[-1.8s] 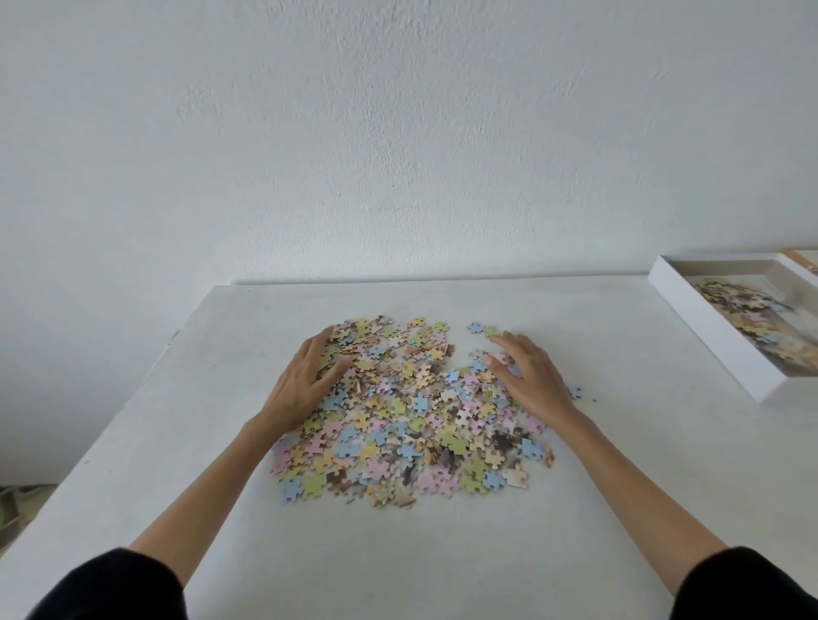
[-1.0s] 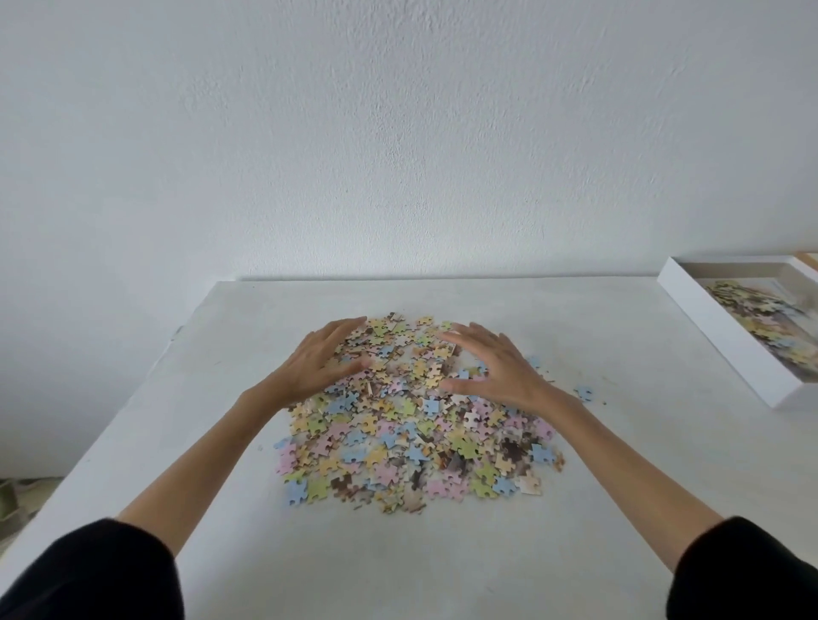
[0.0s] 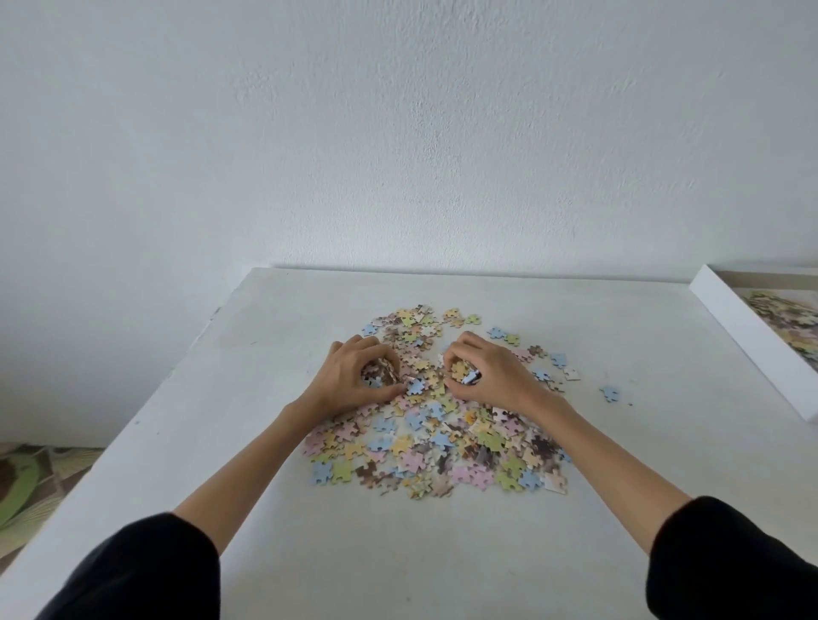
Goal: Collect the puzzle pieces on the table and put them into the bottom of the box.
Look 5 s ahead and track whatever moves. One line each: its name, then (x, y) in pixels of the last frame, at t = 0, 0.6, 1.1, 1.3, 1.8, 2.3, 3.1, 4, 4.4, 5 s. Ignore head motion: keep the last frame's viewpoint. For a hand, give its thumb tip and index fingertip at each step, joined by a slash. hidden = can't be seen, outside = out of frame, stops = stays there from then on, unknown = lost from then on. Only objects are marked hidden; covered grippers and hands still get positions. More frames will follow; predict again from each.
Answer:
handful of puzzle pieces: (380, 372) (408, 347) (492, 334) (555, 323) (756, 319) outside outside hidden hidden hidden
handful of puzzle pieces: (463, 371) (484, 339) (562, 297) (624, 282) (811, 273) outside outside hidden hidden hidden
left hand: (409, 387)/(399, 371) (434, 361)/(430, 349) (522, 343)/(518, 333) (584, 334)/(581, 324) (790, 335)/(784, 323) outside outside (800, 352)/(797, 348) (591, 361)/(589, 356) (455, 385)/(451, 362)
right hand: (445, 382)/(448, 372) (465, 346)/(453, 327) (541, 298)/(529, 286) (602, 283)/(591, 271) (784, 278)/(773, 262) outside outside/(812, 291) (740, 276)/(724, 269) (583, 298)/(568, 288) (490, 368)/(485, 345)

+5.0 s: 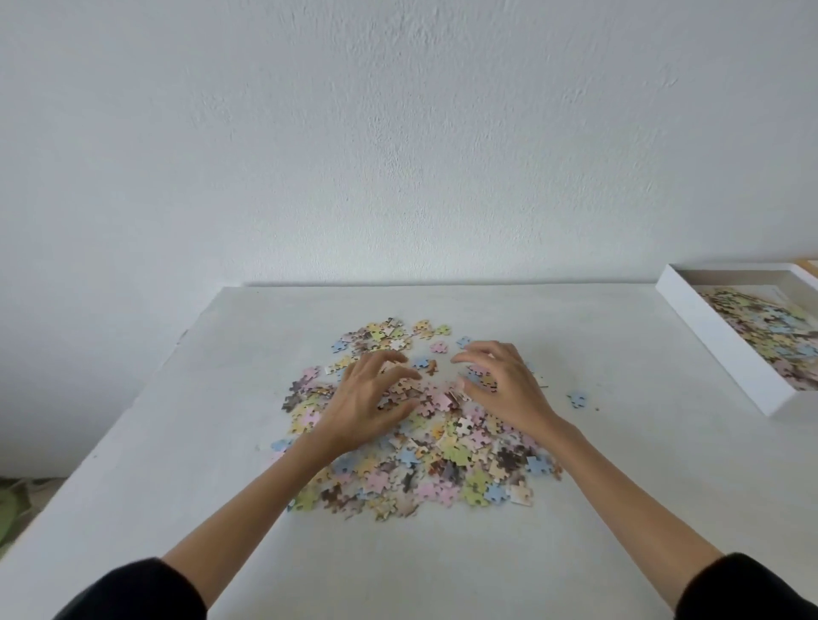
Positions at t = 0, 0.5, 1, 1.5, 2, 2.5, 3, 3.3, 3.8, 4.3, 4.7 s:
pile of puzzle pieces: (415, 428) (415, 428) (410, 431) (399, 428) (402, 422) (403, 418) (406, 407) (398, 407) (406, 405) (409, 407) (387, 396)
left hand: (420, 399)/(418, 375) (392, 335)/(382, 316) (399, 357)/(400, 332) (373, 420)/(373, 358) (379, 435)/(373, 358) (392, 471)/(393, 388) (373, 487)/(372, 405) (353, 476)/(350, 393) (388, 466)/(385, 369) (400, 443)/(409, 368) (409, 428)/(409, 400)
right hand: (458, 379)/(452, 356) (444, 340)/(440, 316) (421, 359)/(414, 333) (420, 457)/(411, 368) (411, 418)/(416, 350) (402, 458)/(402, 384) (391, 483)/(392, 407) (449, 479)/(456, 386) (447, 480)/(462, 373) (434, 456)/(424, 379) (437, 424)/(430, 399)

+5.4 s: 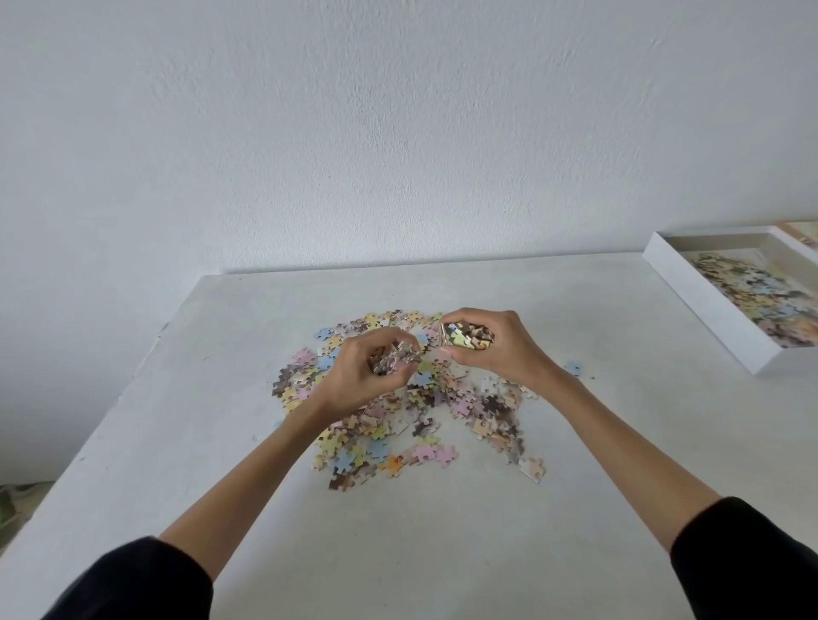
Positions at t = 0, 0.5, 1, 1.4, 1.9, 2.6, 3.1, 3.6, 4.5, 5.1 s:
handful of puzzle pieces: (394, 357) (469, 332) (644, 298) (777, 278) (794, 304) hidden hidden hidden hidden hidden
handful of puzzle pieces: (467, 335) (544, 286) (717, 242) outside (794, 253) hidden hidden hidden hidden hidden
left hand: (418, 361)/(424, 344) (486, 338)/(497, 325) (665, 307)/(671, 297) (802, 291)/(806, 278) outside/(811, 298) (816, 297)/(813, 298) (657, 321)/(661, 319) (443, 359)/(441, 351) (360, 338)/(354, 313) (321, 368)/(310, 339)
right hand: (441, 352)/(436, 325) (516, 302)/(511, 284) (686, 257)/(681, 241) (790, 249)/(779, 231) (773, 261)/(761, 246) (762, 243)/(748, 239) (622, 265)/(609, 262) (453, 326)/(443, 310) (392, 333)/(388, 308) (366, 343)/(360, 320)

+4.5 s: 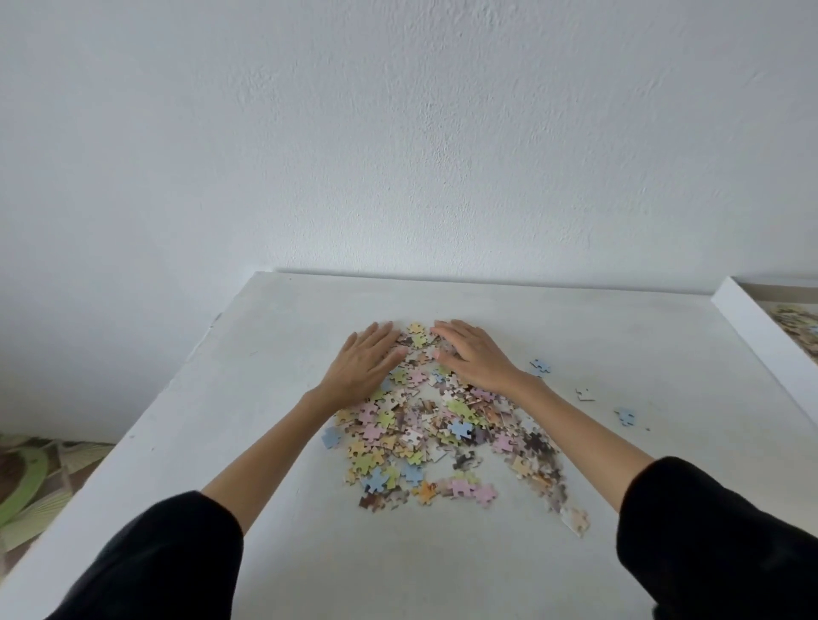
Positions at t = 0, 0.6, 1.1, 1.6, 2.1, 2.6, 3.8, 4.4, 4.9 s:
pile of puzzle pieces: (428, 415) (428, 418) (448, 415) (457, 419) (460, 412) (449, 406) (453, 400) (442, 401) (442, 401)
handful of puzzle pieces: hidden hidden hidden hidden hidden hidden (421, 424) (415, 392) (479, 367)
handful of puzzle pieces: hidden hidden hidden hidden hidden hidden (479, 416) (498, 382) (561, 349)
left hand: (401, 352)/(398, 326) (361, 378)/(352, 347) (372, 382)/(365, 351) (424, 392)/(412, 343) (442, 488)/(450, 394) (413, 425)/(400, 359) (441, 455)/(439, 388) (436, 402)/(426, 395) (502, 375)/(487, 368)
right hand: (434, 352)/(431, 325) (407, 359)/(403, 334) (584, 369)/(584, 351) (527, 389)/(538, 352) (491, 498)/(520, 400) (505, 398)/(505, 343) (463, 430)/(455, 395) (473, 395)/(465, 373) (529, 358)/(522, 344)

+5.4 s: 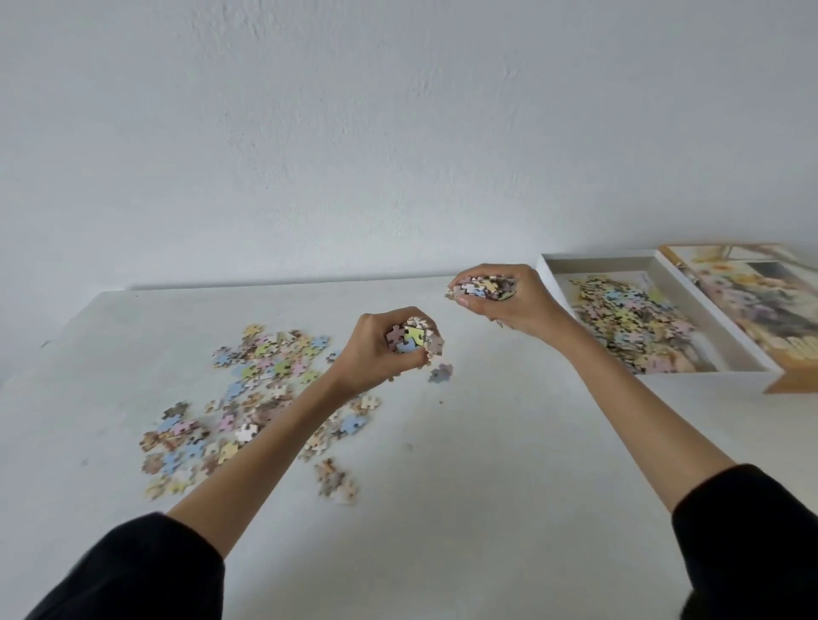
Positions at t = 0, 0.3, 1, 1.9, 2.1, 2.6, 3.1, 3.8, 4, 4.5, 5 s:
pile of puzzle pieces: (256, 409) (256, 409) (256, 409) (256, 409) (256, 409) (256, 409) (256, 409) (256, 409) (256, 409) (276, 404) (273, 400)
handful of puzzle pieces: (414, 336) (540, 311) (636, 299) hidden hidden hidden hidden hidden hidden hidden hidden
handful of puzzle pieces: (484, 288) (603, 271) (665, 276) hidden hidden hidden hidden hidden hidden hidden hidden
left hand: (428, 350)/(436, 339) (547, 326)/(562, 317) (644, 309)/(663, 294) (626, 310)/(627, 311) (578, 308)/(582, 308) (378, 363)/(387, 362) (326, 404)/(336, 376) (327, 401)/(338, 378) (328, 402)/(338, 377) (230, 394)/(240, 381) (231, 440)/(250, 386)
right hand: (456, 297)/(452, 286) (574, 280)/(568, 269) (641, 281)/(634, 266) (626, 269)/(612, 258) (589, 264)/(574, 254) (432, 327)/(416, 321) (417, 364)/(406, 347) (403, 397)/(417, 363) (364, 414)/(379, 375) (302, 502)/(352, 398) (283, 443)/(326, 371)

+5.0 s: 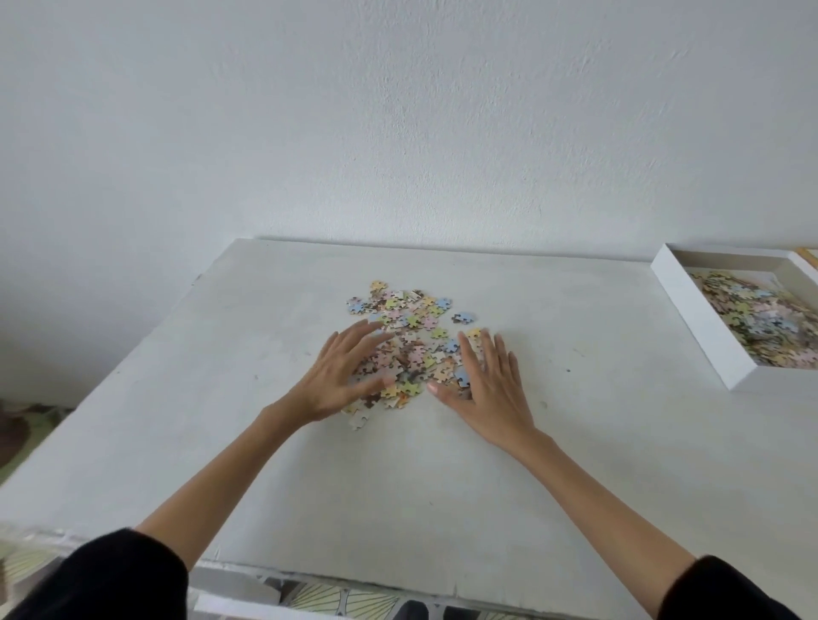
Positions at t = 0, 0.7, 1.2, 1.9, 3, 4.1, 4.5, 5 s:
handful of puzzle pieces: hidden hidden hidden hidden hidden (377, 349) (373, 345) (366, 330)
handful of puzzle pieces: hidden hidden hidden hidden hidden (423, 351) (423, 343) (435, 321)
left hand: (391, 373)/(395, 331) (346, 298)/(341, 286) (356, 274)/(366, 268) (381, 324)/(383, 295) (400, 369)/(391, 302) (393, 358)/(390, 343) (391, 356)/(390, 340) (390, 336)/(391, 317)
right hand: (429, 384)/(462, 327) (458, 319)/(472, 289) (431, 301)/(436, 276) (426, 324)/(419, 291) (412, 369)/(411, 320) (408, 361)/(409, 335) (412, 351)/(405, 329) (418, 328)/(410, 315)

